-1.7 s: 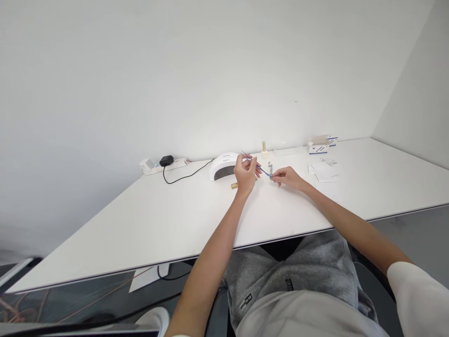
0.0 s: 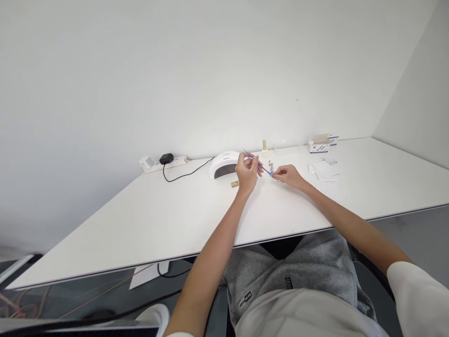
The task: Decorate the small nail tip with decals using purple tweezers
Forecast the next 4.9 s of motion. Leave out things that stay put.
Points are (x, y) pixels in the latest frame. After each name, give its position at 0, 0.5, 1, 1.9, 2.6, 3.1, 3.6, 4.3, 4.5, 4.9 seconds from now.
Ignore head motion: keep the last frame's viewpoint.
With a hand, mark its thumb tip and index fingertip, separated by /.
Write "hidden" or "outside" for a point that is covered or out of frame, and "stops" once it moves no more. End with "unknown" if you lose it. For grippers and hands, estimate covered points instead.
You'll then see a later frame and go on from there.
nail tip on small blue stand: (272, 174) (272, 174) (273, 172) (270, 183) (270, 181) (269, 194) stops
right hand: (272, 176)/(276, 178) (272, 177)/(274, 178) (273, 174)/(275, 175) (271, 187)/(269, 185) (271, 185)/(270, 182) (271, 198)/(270, 194) (271, 199)/(271, 196) (272, 199)/(270, 195) (275, 195)/(271, 191) (296, 165)/(286, 163)

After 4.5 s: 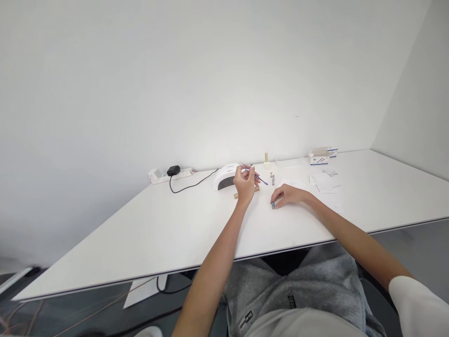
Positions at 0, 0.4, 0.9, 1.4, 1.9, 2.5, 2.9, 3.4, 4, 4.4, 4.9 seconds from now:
purple tweezers: (255, 175) (255, 180) (261, 177) (262, 177) stops
white paper sheet: hidden (287, 187) (286, 187) (283, 179) (297, 167) (300, 176) (302, 179) hidden hidden hidden hidden
left hand: (254, 166)/(250, 169) (256, 169)/(255, 171) (264, 176)/(265, 180) (265, 176)/(267, 178) (266, 176)/(268, 179) (267, 177)/(269, 180) stops
right hand: (277, 207)/(272, 202) (296, 177)/(287, 175) (286, 189)/(292, 179) (287, 178)/(286, 174) (303, 169)/(300, 161) (307, 177)/(304, 167) (309, 181)/(307, 172) (288, 188)/(288, 180) (286, 192)/(288, 179) (289, 191)/(288, 179) (286, 175)/(286, 175)

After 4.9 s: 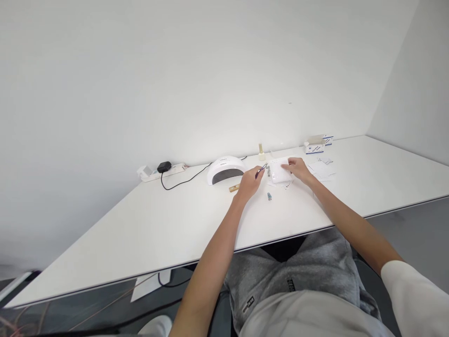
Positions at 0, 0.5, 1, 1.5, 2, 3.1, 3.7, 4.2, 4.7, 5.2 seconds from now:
white nail decal sheet: (281, 170) (278, 173) (276, 174) (274, 174) (273, 174) (273, 174) (272, 174) (272, 173) (269, 168) (268, 170)
right hand: (281, 165)/(282, 166) (277, 167)/(275, 166) (276, 168)/(276, 169) (274, 168)/(272, 167) (273, 167)/(273, 171) (272, 168)/(275, 171) (273, 167)/(276, 171) (274, 165)/(275, 170) (273, 165)/(278, 171) (272, 167)/(279, 173)

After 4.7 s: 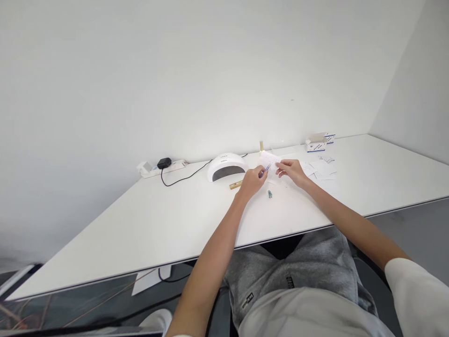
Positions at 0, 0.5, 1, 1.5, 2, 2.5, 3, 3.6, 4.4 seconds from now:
white nail decal sheet: (270, 166) (270, 168) (269, 169) (269, 168) (269, 169) (268, 169) (268, 168) (272, 170) (269, 181)
right hand: (274, 163)/(279, 168) (273, 165)/(280, 171) (273, 165)/(280, 171) (273, 165)/(280, 171) (274, 167)/(279, 172) (273, 167)/(279, 174) (273, 166)/(279, 172) (274, 167)/(281, 171) (281, 188)/(275, 184)

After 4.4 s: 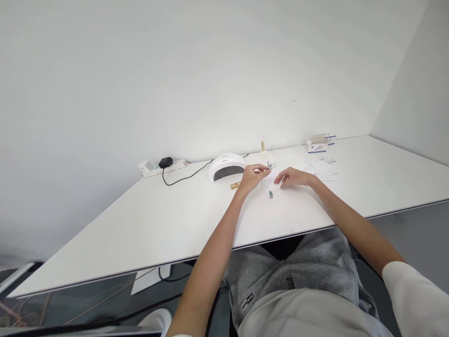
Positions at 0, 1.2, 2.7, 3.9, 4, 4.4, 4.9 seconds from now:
nail tip on small blue stand: (271, 195) (271, 194) (279, 166) stops
right hand: (282, 188)/(276, 184) (271, 199)/(268, 196) (279, 168)/(279, 167) stops

